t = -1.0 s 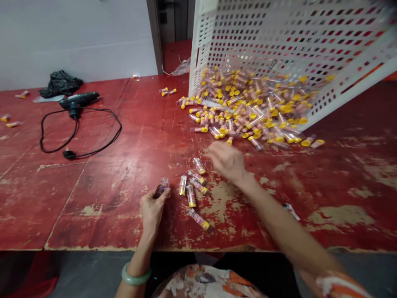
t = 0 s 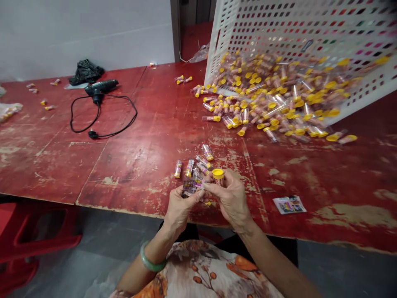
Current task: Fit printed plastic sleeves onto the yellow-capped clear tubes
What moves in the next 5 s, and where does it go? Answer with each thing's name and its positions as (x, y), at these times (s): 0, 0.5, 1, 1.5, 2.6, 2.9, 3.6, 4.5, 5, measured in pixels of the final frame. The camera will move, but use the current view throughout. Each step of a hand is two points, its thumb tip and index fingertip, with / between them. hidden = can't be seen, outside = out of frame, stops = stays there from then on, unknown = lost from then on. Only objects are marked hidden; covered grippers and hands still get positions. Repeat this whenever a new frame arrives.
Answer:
stack of printed plastic sleeves: (191, 188) (186, 185) (188, 183) (194, 183) (200, 193) (199, 192) (195, 191) (195, 191) (193, 196)
yellow-capped clear tube: (218, 178) (241, 191) (239, 216) (231, 210) (217, 199) (216, 198) (211, 197) (211, 197) (215, 209)
printed plastic sleeve: hidden hidden hidden hidden (214, 191) (213, 191) (207, 189) (209, 191) (211, 203)
left hand: (204, 190)/(203, 188) (201, 186)/(198, 183) (204, 186)/(198, 181) (209, 186)/(205, 185) (217, 199)/(213, 197) (215, 195)/(212, 195) (210, 196)/(209, 194) (208, 194)/(210, 195) (210, 201)/(210, 198)
right hand: (205, 183)/(212, 178) (238, 196)/(229, 186) (238, 221)/(243, 213) (230, 215)/(239, 212) (226, 209)/(224, 208) (224, 209)/(223, 206) (221, 207)/(218, 203) (221, 208)/(217, 206) (227, 217)/(227, 220)

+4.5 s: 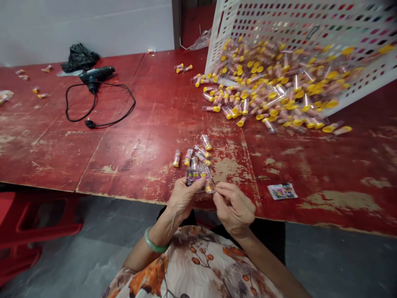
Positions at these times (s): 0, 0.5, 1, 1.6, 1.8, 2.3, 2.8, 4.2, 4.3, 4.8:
stack of printed plastic sleeves: (194, 176) (191, 181) (187, 189) (195, 192) (199, 192) (202, 194) (203, 194) (196, 185) stops
yellow-capped clear tube: (208, 182) (211, 193) (211, 200) (211, 189) (216, 189) (218, 190) (220, 194) (248, 228) (236, 228) (231, 211)
printed plastic sleeve: (207, 176) (208, 188) (206, 200) (211, 190) (215, 191) (217, 192) (219, 198) (212, 180) (213, 180) (212, 187)
left hand: (206, 179)/(207, 181) (207, 185)/(208, 184) (200, 192)/(202, 194) (208, 194)/(211, 192) (212, 197)/(213, 194) (215, 199)/(217, 197) (217, 197)/(220, 198) (213, 186)/(209, 184) stops
right hand: (217, 192)/(214, 190) (223, 200)/(222, 203) (212, 203)/(208, 194) (210, 206)/(216, 192) (213, 207)/(216, 196) (234, 183)/(230, 174) (225, 184)/(220, 178) (251, 205)/(245, 204) (233, 206)/(228, 203) (230, 194)/(227, 196)

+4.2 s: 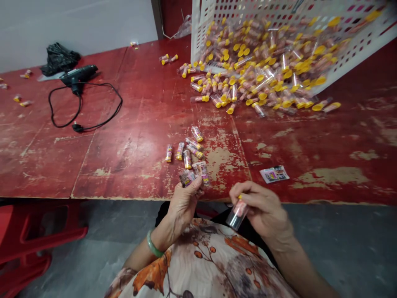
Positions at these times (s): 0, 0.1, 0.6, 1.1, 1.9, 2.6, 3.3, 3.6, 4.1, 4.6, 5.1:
stack of printed plastic sleeves: (187, 178) (188, 178) (187, 177) (195, 183) (190, 180) (193, 189) (174, 184) (169, 179) (161, 172) (146, 167) (148, 165)
sleeved yellow-capped tube: (180, 151) (180, 151) (180, 151) (180, 151) (180, 151) (180, 151) (180, 151) (180, 151) (179, 153) (176, 153) (172, 157)
yellow-capped clear tube: (237, 214) (227, 214) (221, 199) (234, 191) (217, 188) (210, 188) (184, 179) (177, 173) (167, 164) stops
printed plastic sleeve: (201, 171) (202, 171) (201, 178) (203, 175) (204, 177) (207, 182) (185, 176) (179, 171) (170, 164) stops
left hand: (202, 177)/(200, 175) (203, 177)/(202, 174) (203, 174)/(200, 173) (203, 174)/(200, 174) (206, 180)/(205, 179) (209, 189)/(209, 191) (185, 180)/(188, 184) unknown
right hand: (240, 191)/(234, 190) (223, 194)/(219, 192) (220, 183)/(218, 185) (242, 194)/(242, 189) (216, 200)/(225, 188) (217, 200)/(215, 193) (192, 194)/(185, 188) (195, 164)/(190, 161) (184, 146)/(174, 149) (180, 147)/(176, 148) (184, 152)/(176, 151)

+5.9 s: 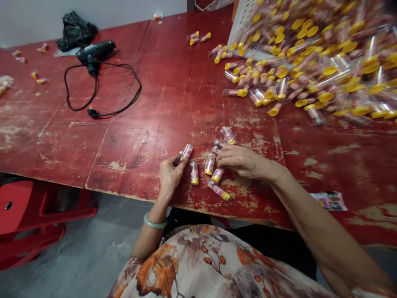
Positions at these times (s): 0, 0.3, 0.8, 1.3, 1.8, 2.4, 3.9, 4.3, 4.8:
stack of printed plastic sleeves: (176, 161) (173, 159) (182, 171) (189, 177) (198, 181) (209, 191) (176, 180) (190, 192) (203, 191)
sleeved yellow-capped tube: (186, 153) (189, 153) (210, 168) (211, 185) (217, 193) (224, 203) (236, 172) stops
sleeved yellow-capped tube: (219, 190) (219, 190) (219, 190) (219, 190) (219, 190) (219, 190) (219, 190) (227, 196) (226, 198)
left hand: (188, 158)/(184, 169) (187, 159)/(184, 164) (199, 174)/(195, 169) (204, 180)/(197, 188) (211, 185)/(203, 194) (223, 198)/(219, 203) (187, 179)/(184, 176) (205, 194)/(202, 189) (216, 196)/(215, 199)

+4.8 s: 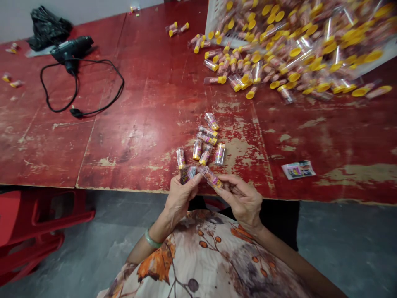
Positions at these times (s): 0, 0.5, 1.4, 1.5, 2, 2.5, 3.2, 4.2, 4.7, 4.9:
stack of printed plastic sleeves: (189, 173) (188, 179) (200, 183) (202, 184) (198, 186) (210, 200) (204, 203) (179, 178) (206, 176) (204, 179)
sleeved yellow-capped tube: (211, 177) (211, 172) (193, 161) stops
yellow-capped clear tube: (252, 93) (252, 93) (252, 93) (252, 93) (252, 93) (252, 93) (252, 93) (252, 89) (265, 120) (239, 181)
left hand: (200, 175)/(200, 179) (183, 176)/(197, 169) (194, 175)/(200, 172) (192, 174)/(202, 171) (196, 181)/(208, 178) (203, 198)/(211, 183) (210, 207)/(212, 213) (184, 172)/(185, 172) (212, 171)/(210, 172) (214, 175)/(212, 175)
right hand: (218, 189)/(218, 180) (217, 181)/(216, 174) (214, 183)/(210, 181) (216, 182)/(214, 185) (206, 189)/(208, 189) (211, 195)/(210, 202) (209, 197)/(205, 199) (246, 105)/(242, 99) (257, 118)/(254, 115) (236, 170)/(234, 169)

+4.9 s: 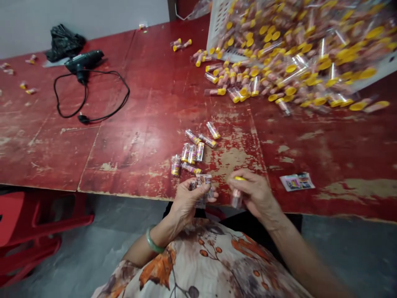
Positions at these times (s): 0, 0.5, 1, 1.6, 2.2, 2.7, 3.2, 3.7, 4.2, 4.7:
stack of printed plastic sleeves: (202, 188) (207, 197) (205, 196) (205, 202) (214, 206) (213, 208) (204, 203) (212, 215) (218, 217) (218, 213)
yellow-capped clear tube: (238, 191) (230, 202) (222, 264) (235, 209) (242, 212) (233, 209) (215, 198) (222, 203) (222, 200) (222, 191)
printed plastic sleeve: hidden (212, 190) (212, 188) (213, 189) (215, 186) (215, 190) (211, 189) (220, 197) (220, 194) (221, 188)
left hand: (212, 184)/(210, 184) (213, 191)/(213, 190) (213, 189)/(209, 186) (214, 187)/(212, 186) (218, 184)/(216, 185) (220, 189)/(216, 189) (216, 192)/(214, 193) (225, 208)/(218, 204) (226, 204)/(220, 202) (225, 198)/(224, 197)
right hand: (233, 180)/(232, 180) (219, 191)/(220, 193) (233, 281)/(218, 260) (236, 207)/(230, 193) (240, 219)/(254, 214) (228, 214)/(242, 214) (225, 216)/(223, 209) (230, 216)/(226, 213) (230, 212)/(226, 211) (230, 206)/(226, 202)

